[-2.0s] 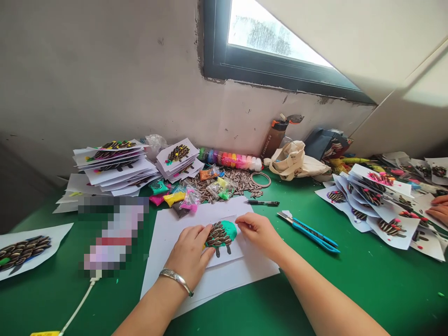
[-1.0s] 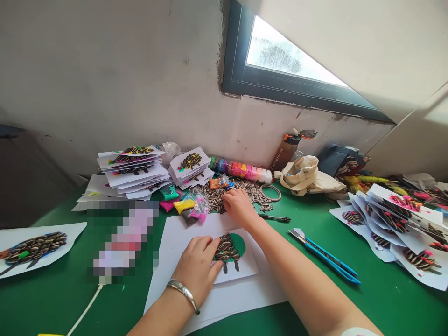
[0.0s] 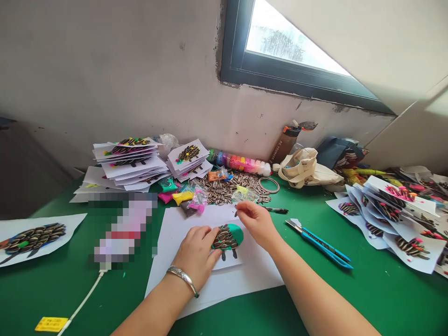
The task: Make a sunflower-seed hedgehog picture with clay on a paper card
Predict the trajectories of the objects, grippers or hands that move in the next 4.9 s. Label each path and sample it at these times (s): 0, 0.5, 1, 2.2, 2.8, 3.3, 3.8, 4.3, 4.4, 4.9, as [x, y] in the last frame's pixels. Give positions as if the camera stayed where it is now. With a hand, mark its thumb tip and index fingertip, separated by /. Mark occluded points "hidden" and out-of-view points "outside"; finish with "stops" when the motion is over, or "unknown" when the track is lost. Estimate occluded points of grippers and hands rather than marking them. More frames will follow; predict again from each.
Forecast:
striped sunflower seed: [236, 214] [233, 225] [232, 224] [232, 225] hidden hidden hidden hidden hidden hidden
striped sunflower seed: hidden hidden hidden hidden hidden [247, 204] [246, 224] [235, 227] [233, 226] [230, 226]
right hand: [240, 211]/[235, 209] [237, 221]/[233, 221] [237, 221]/[233, 223] [238, 225]/[233, 227] [241, 207]/[236, 207] [249, 207]/[245, 207] [250, 224]/[244, 223] [240, 227]/[235, 228] [239, 227]/[235, 229] [236, 227]/[232, 230]

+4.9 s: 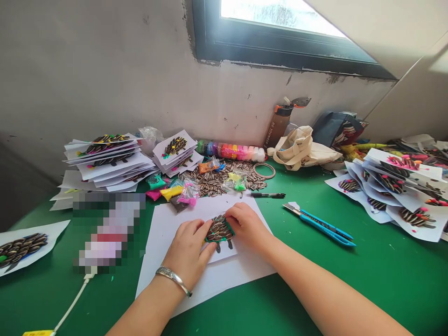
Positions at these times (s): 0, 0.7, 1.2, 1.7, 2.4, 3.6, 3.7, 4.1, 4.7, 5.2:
striped sunflower seed: hidden hidden hidden [239, 208] [227, 219] [230, 218] [229, 218] hidden hidden hidden
right hand: [229, 218]/[225, 222] [232, 218]/[229, 225] [247, 197]/[241, 200] [243, 210]/[235, 206] [231, 219]/[228, 223] [235, 222]/[234, 231] [234, 223]/[233, 231] [240, 213]/[235, 217] [224, 190]/[223, 194] [240, 225]/[234, 226]

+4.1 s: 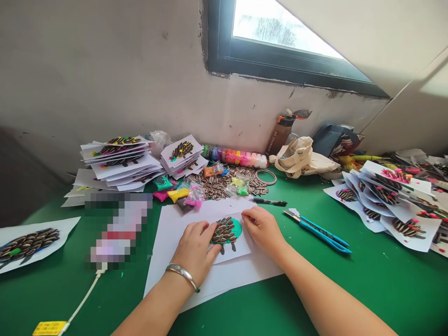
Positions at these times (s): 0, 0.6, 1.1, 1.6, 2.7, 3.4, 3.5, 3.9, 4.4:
right hand: [245, 217]/[239, 220] [229, 194]/[227, 198] [244, 228]/[238, 228] [243, 227]/[237, 230] [243, 230]/[240, 236] [241, 212]/[237, 216] [234, 204]/[231, 208] [226, 198]/[221, 200] [243, 231]/[239, 232]

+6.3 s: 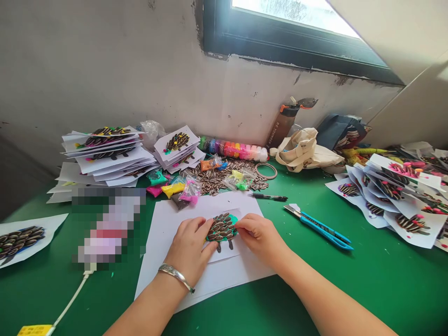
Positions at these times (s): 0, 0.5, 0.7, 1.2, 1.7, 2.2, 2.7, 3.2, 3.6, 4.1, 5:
right hand: [242, 229]/[232, 230] [242, 229]/[232, 230] [241, 231]/[231, 232] [244, 231]/[237, 235] [244, 231]/[235, 234] [239, 230]/[238, 234] [238, 214]/[234, 218] [217, 196]/[212, 197] [239, 210]/[234, 211] [236, 214]/[233, 216] [234, 216]/[229, 218]

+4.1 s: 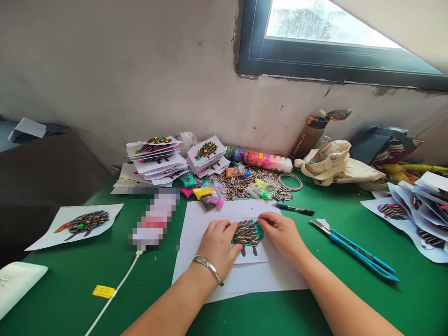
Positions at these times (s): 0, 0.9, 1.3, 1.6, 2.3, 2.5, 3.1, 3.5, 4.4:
right hand: [262, 220]/[258, 221] [259, 221]/[253, 223] [264, 222]/[257, 223] [264, 220]/[257, 220] [263, 223]/[256, 224] [263, 224]/[256, 225] [244, 196]/[239, 196] [242, 195]/[240, 198] [275, 226]/[270, 224]

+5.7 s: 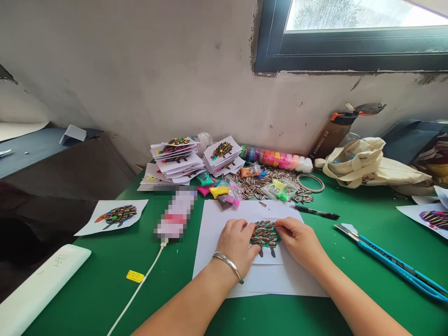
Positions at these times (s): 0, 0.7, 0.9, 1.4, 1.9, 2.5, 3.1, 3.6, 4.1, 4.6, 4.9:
left hand: [259, 246]/[257, 227] [257, 242]/[257, 224] [258, 244]/[257, 225] [259, 244]/[257, 228] [260, 246]/[257, 229] [259, 243]/[257, 227] [245, 227]/[252, 219] [245, 226]/[252, 220] [249, 230]/[251, 220] [253, 247]/[254, 222] [253, 247]/[254, 222]
right hand: [279, 227]/[274, 230] [285, 227]/[277, 227] [284, 229]/[276, 228] [285, 221]/[279, 219] [266, 197]/[263, 199] [300, 224]/[296, 223] [286, 229]/[280, 230] [287, 229]/[278, 227] [286, 227]/[277, 228] [285, 228]/[279, 224] [285, 227]/[279, 230]

